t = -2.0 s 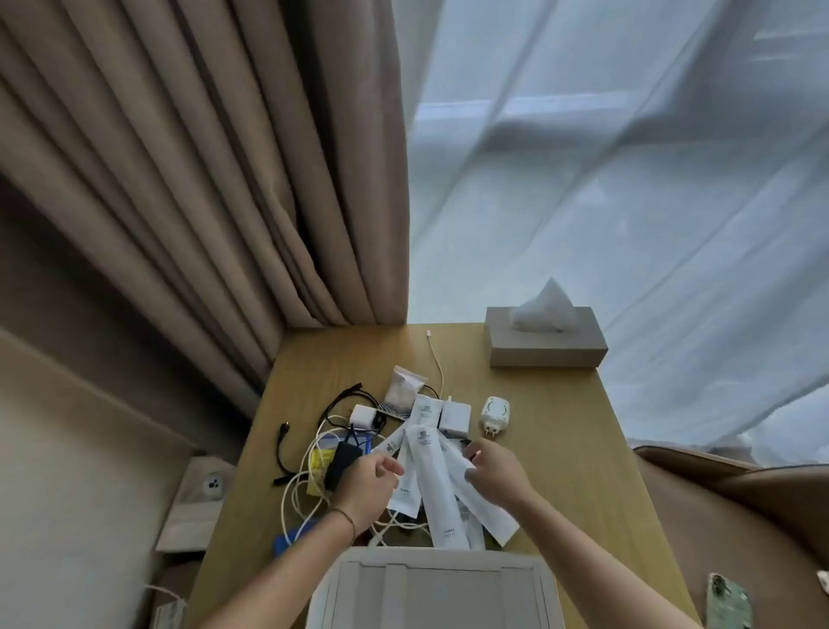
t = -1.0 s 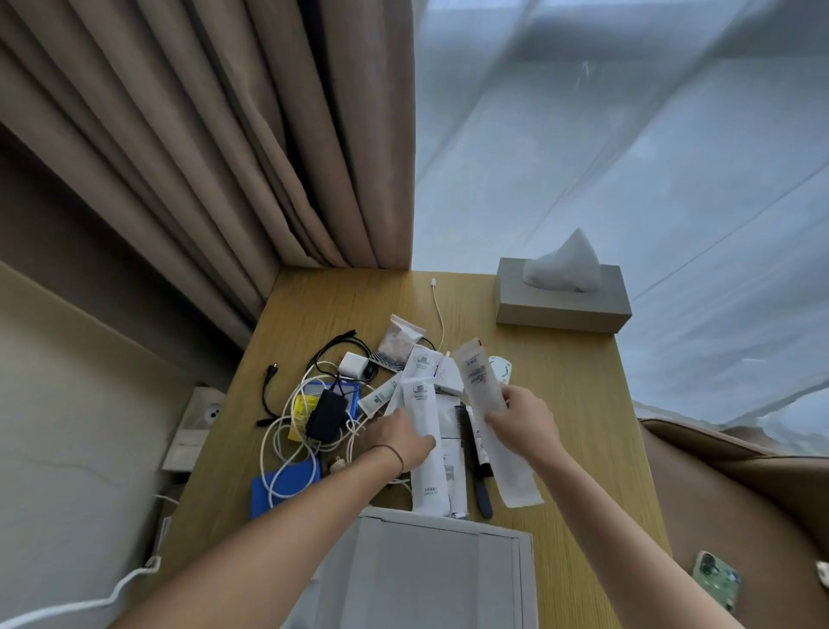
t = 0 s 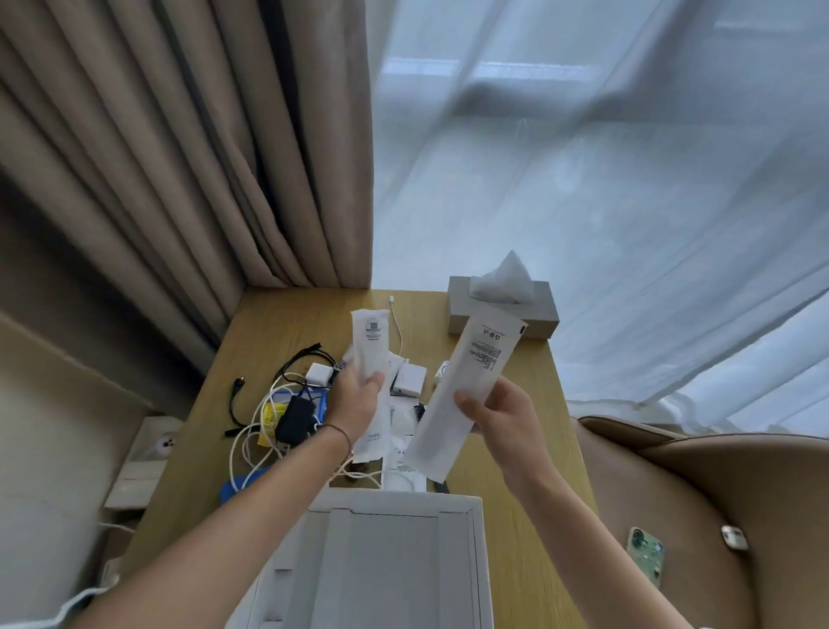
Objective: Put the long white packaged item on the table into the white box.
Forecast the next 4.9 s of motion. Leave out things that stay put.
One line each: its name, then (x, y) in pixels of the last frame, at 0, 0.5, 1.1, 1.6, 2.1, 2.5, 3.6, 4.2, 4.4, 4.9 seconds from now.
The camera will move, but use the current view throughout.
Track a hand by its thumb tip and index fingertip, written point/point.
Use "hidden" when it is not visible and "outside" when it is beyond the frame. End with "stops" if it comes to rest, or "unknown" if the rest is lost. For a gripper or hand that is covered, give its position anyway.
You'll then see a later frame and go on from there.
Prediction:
long white packet: (464, 393) (386, 499) (360, 603) (362, 604) (362, 578) (361, 556) stops
long white packet: (370, 385) (315, 435) (268, 498) (293, 528) (387, 564) (404, 585) (419, 594) stops
long white packet: (392, 368) (392, 368) (392, 368) (392, 368) (392, 368) (392, 368) (392, 368) (392, 368) (379, 398) (356, 388)
left hand: (379, 372)/(375, 363) (305, 425)/(313, 420) (241, 494)/(247, 492) (256, 533)/(263, 517) (366, 572)/(367, 558) (391, 595)/(393, 582) (372, 461)/(371, 463) (373, 400)/(364, 374) (382, 407)/(366, 369) (364, 383)/(360, 376)
right hand: (458, 396)/(454, 381) (390, 495)/(385, 480) (363, 587)/(364, 582) (363, 581)/(384, 585) (415, 562)/(415, 577) (423, 572)/(419, 590) (409, 457)/(408, 469) (415, 416)/(414, 424) (419, 417)/(416, 425) (402, 406)/(396, 402)

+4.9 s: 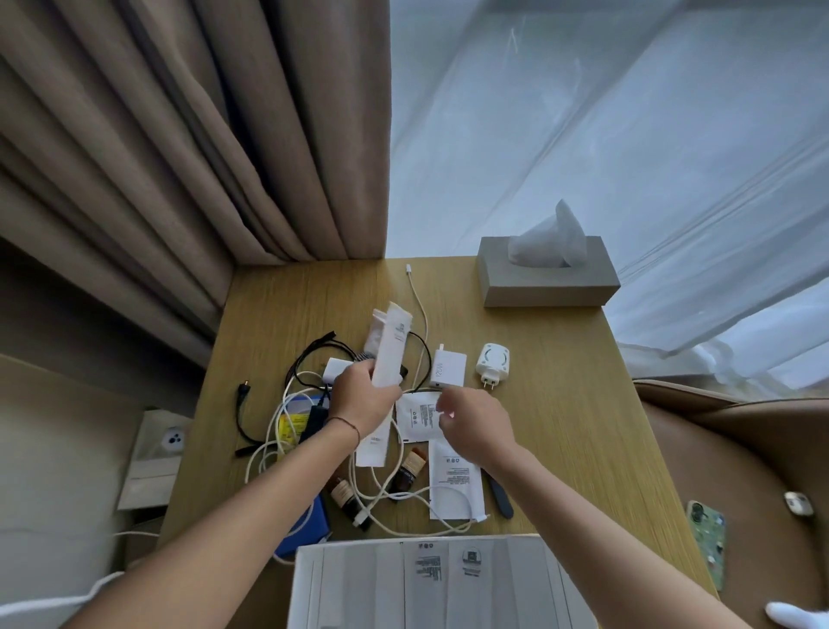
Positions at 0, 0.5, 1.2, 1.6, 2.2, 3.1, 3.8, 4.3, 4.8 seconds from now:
long white packet: (383, 384) (353, 404) (387, 475) (432, 605) outside outside (457, 595) stops
small white sachet: (418, 416) (413, 419) (460, 433) (536, 540) (585, 602) outside outside outside outside
left hand: (399, 386)/(392, 377) (358, 389)/(359, 390) (392, 469)/(393, 465) (446, 608)/(446, 588) outside outside outside outside (399, 536)/(412, 521)
right hand: (447, 410)/(439, 403) (429, 428)/(414, 384) (449, 419)/(458, 405) (522, 523)/(527, 504) (578, 596)/(572, 563) outside/(543, 615) outside outside (461, 505)/(457, 508)

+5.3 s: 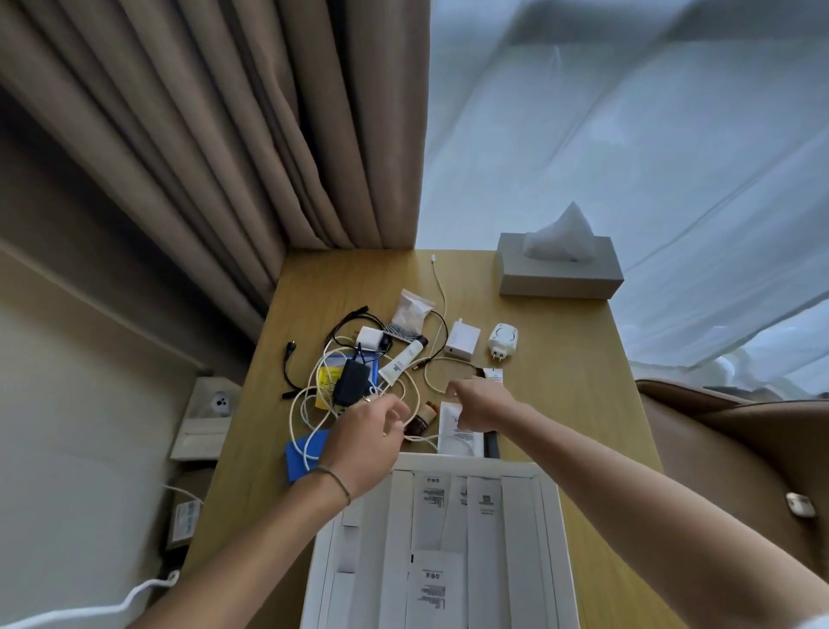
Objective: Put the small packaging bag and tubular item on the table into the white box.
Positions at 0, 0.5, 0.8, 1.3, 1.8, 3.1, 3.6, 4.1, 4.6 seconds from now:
small white sachet: (459, 432) (461, 435) (475, 418) (567, 381) (583, 402) (475, 592) (482, 611) stops
white tube with black cap: (494, 376) (494, 376) (491, 383) (488, 395) (497, 394) (433, 453) (396, 483) (380, 525) (372, 590)
left hand: (397, 416)/(408, 413) (384, 404)/(393, 401) (418, 391)/(428, 392) (494, 396)/(500, 390) (505, 401)/(500, 363) (453, 475)/(440, 464) (416, 497)/(405, 479) (396, 542)/(395, 503) (370, 561)/(371, 564)
right hand: (466, 417)/(450, 395) (457, 429)/(450, 408) (475, 412)/(468, 394) (566, 399)/(560, 381) (576, 408)/(572, 396) (471, 572)/(472, 554) (487, 580)/(473, 570) (489, 571)/(470, 552) (478, 563)/(461, 535)

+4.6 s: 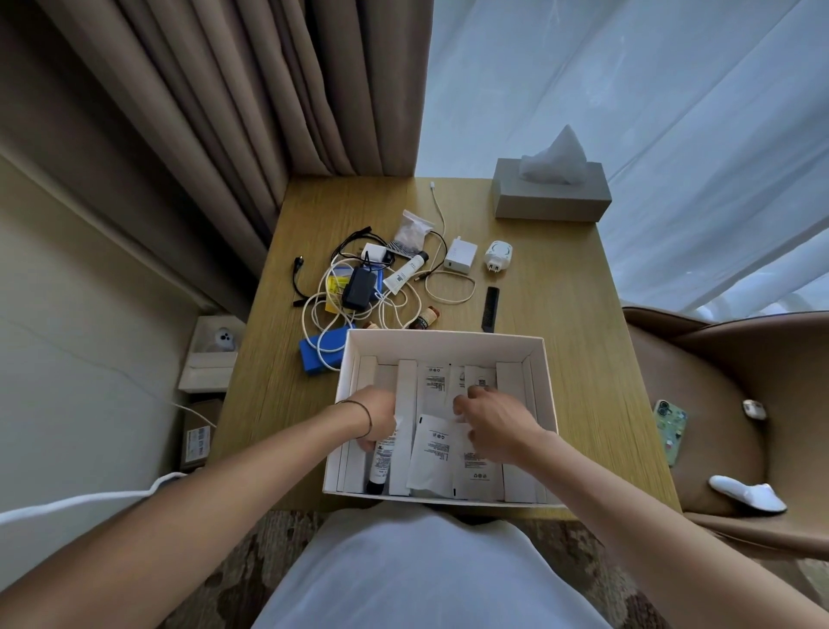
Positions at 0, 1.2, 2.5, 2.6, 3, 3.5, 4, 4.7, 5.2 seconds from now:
small brown bottle: (424, 319) (424, 319) (436, 293) (436, 283) (431, 309) (396, 370) (382, 384) (382, 395) hidden
small brown bottle: hidden hidden (384, 338) (385, 339) (388, 337) (354, 302) (309, 332) (356, 350) (391, 372)
left hand: (383, 425)/(383, 430) (377, 296)/(387, 294) (376, 327)/(384, 324) (379, 329)/(387, 325) (385, 329)/(383, 327) (348, 312)/(345, 304) (310, 337)/(304, 331) (360, 352)/(353, 336) (393, 379)/(388, 372)
right hand: (476, 426)/(461, 407) (443, 303)/(425, 304) (442, 297)/(443, 275) (438, 296)/(442, 271) (427, 320)/(426, 306) (388, 378)/(392, 377) (376, 387)/(383, 396) (392, 386)/(392, 362) (444, 394)/(431, 388)

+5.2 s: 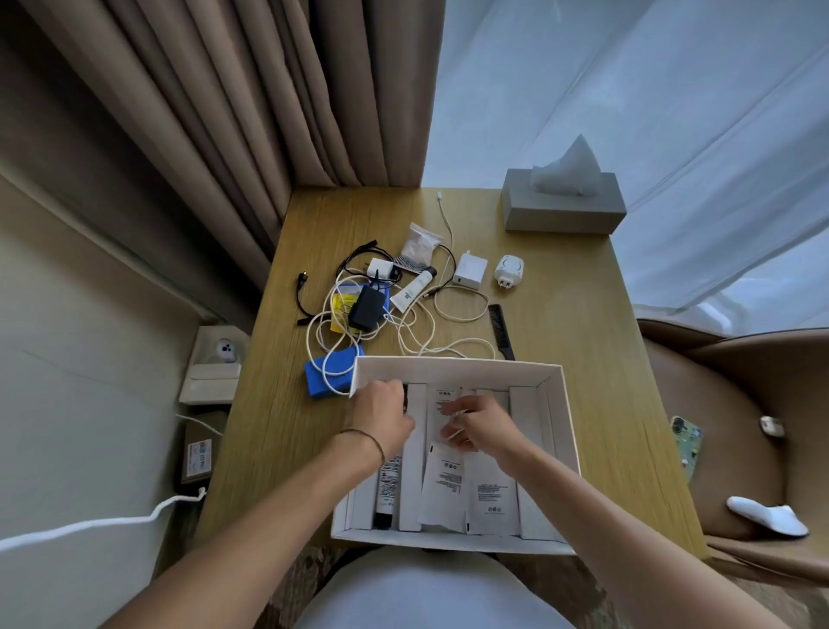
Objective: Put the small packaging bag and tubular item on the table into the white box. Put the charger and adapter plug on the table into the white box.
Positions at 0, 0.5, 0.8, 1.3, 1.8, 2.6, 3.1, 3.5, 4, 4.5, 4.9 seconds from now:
white rounded adapter plug: (509, 271) (509, 271) (509, 271) (509, 271) (508, 272) (503, 267) (528, 279) (529, 280) (522, 289) (489, 375) (420, 440)
white square charger: (470, 270) (470, 270) (470, 270) (470, 270) (470, 270) (470, 270) (476, 268) (487, 260) (471, 283) (418, 344) (383, 371)
left hand: (404, 408)/(398, 401) (397, 403)/(394, 398) (414, 391)/(410, 395) (448, 334)/(444, 331) (457, 302)/(461, 297) (466, 277)/(465, 257) (489, 275)/(466, 249) (497, 264)/(479, 241) (481, 274)/(478, 276) (423, 330)/(426, 332) (386, 360)/(389, 355)
right hand: (457, 423)/(443, 416) (462, 431)/(446, 427) (463, 416)/(447, 408) (482, 325)/(465, 318) (519, 265)/(533, 252) (500, 250)/(510, 251) (536, 255)/(528, 260) (541, 254)/(523, 268) (534, 269)/(510, 265) (485, 359)/(470, 367) (412, 436)/(409, 446)

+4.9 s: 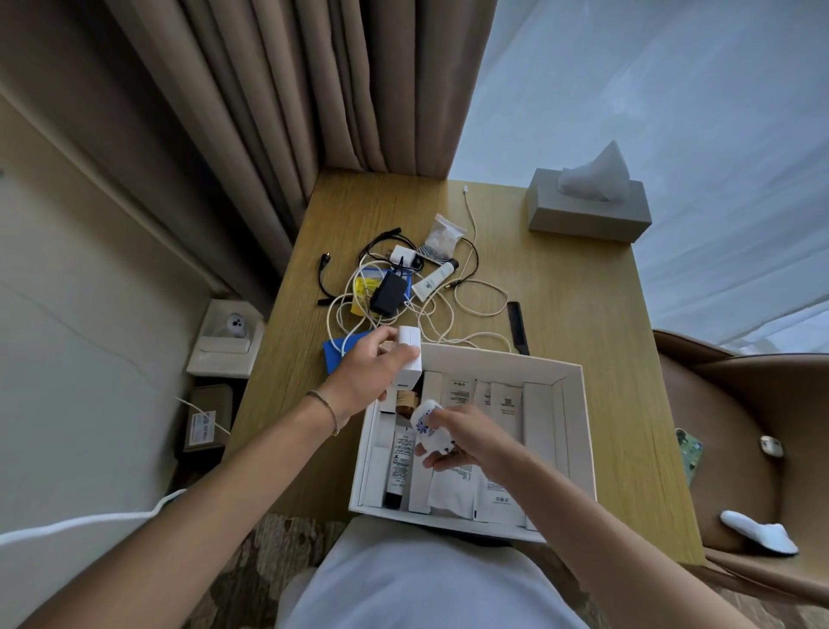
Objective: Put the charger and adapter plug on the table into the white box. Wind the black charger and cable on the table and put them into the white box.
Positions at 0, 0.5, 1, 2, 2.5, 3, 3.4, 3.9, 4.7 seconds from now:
white rounded adapter plug: (431, 427) (407, 444) stops
white square charger: (408, 355) (393, 356) (428, 378) (462, 386) (459, 391) stops
black charger with cable: (389, 293) (389, 293) (389, 293) (389, 293) (389, 293) (389, 293) (389, 293) (397, 292) (375, 270)
left hand: (413, 344)/(415, 340) (401, 349)/(398, 342) (445, 388)/(430, 361) (380, 362)/(379, 346) (380, 362)/(379, 350) (380, 362)/(380, 352) (389, 306)/(391, 298) (404, 298)/(395, 263) (387, 253)/(376, 231)
right hand: (429, 422)/(424, 431) (398, 437)/(416, 459) (437, 372)/(420, 386) (463, 392)/(466, 370) (465, 402)/(473, 395) (471, 404)/(469, 404) (496, 313)/(491, 320) (465, 267)/(456, 270) (443, 274)/(428, 268)

